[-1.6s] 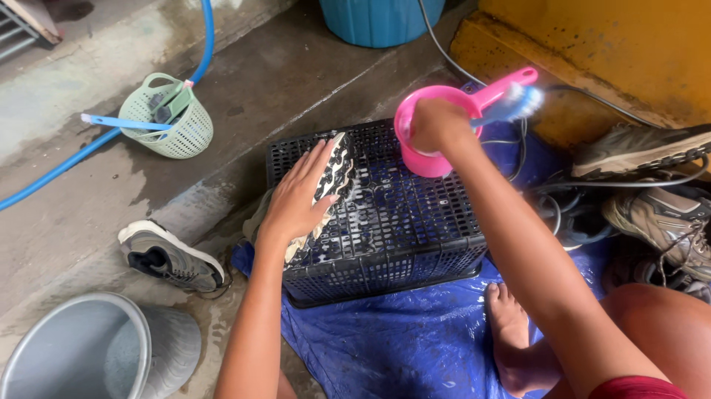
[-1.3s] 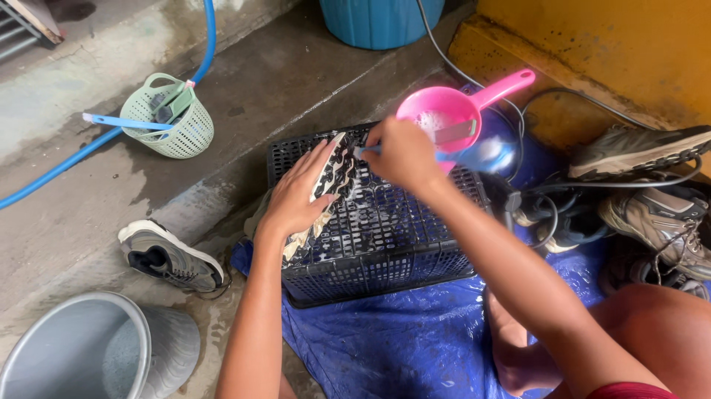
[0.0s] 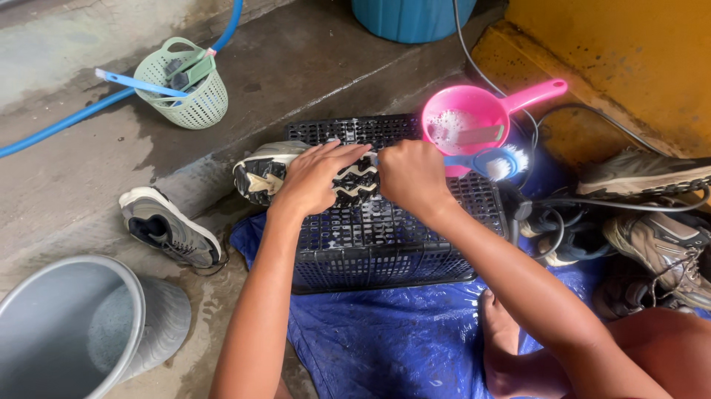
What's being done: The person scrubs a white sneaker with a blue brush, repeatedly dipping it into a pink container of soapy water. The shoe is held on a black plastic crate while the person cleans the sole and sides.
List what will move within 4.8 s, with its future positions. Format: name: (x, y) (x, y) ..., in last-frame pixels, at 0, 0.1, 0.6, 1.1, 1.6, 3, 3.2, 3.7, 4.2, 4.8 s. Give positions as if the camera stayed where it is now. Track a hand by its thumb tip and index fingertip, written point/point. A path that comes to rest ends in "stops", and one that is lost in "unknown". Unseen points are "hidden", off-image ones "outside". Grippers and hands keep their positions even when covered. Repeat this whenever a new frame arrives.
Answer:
blue brush with white bristles: (449, 162) (449, 161) (449, 142) (443, 134) (443, 136) (445, 150) (443, 146) (442, 140) stops
right hand: (390, 169)/(394, 174) (388, 170)/(393, 170) (387, 166)/(392, 164) (382, 166)/(392, 161) stops

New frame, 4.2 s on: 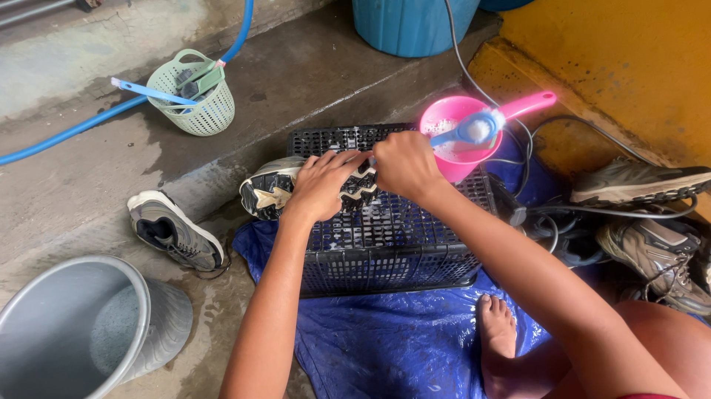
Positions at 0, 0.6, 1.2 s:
blue brush with white bristles: (437, 141) (435, 144) (440, 158)

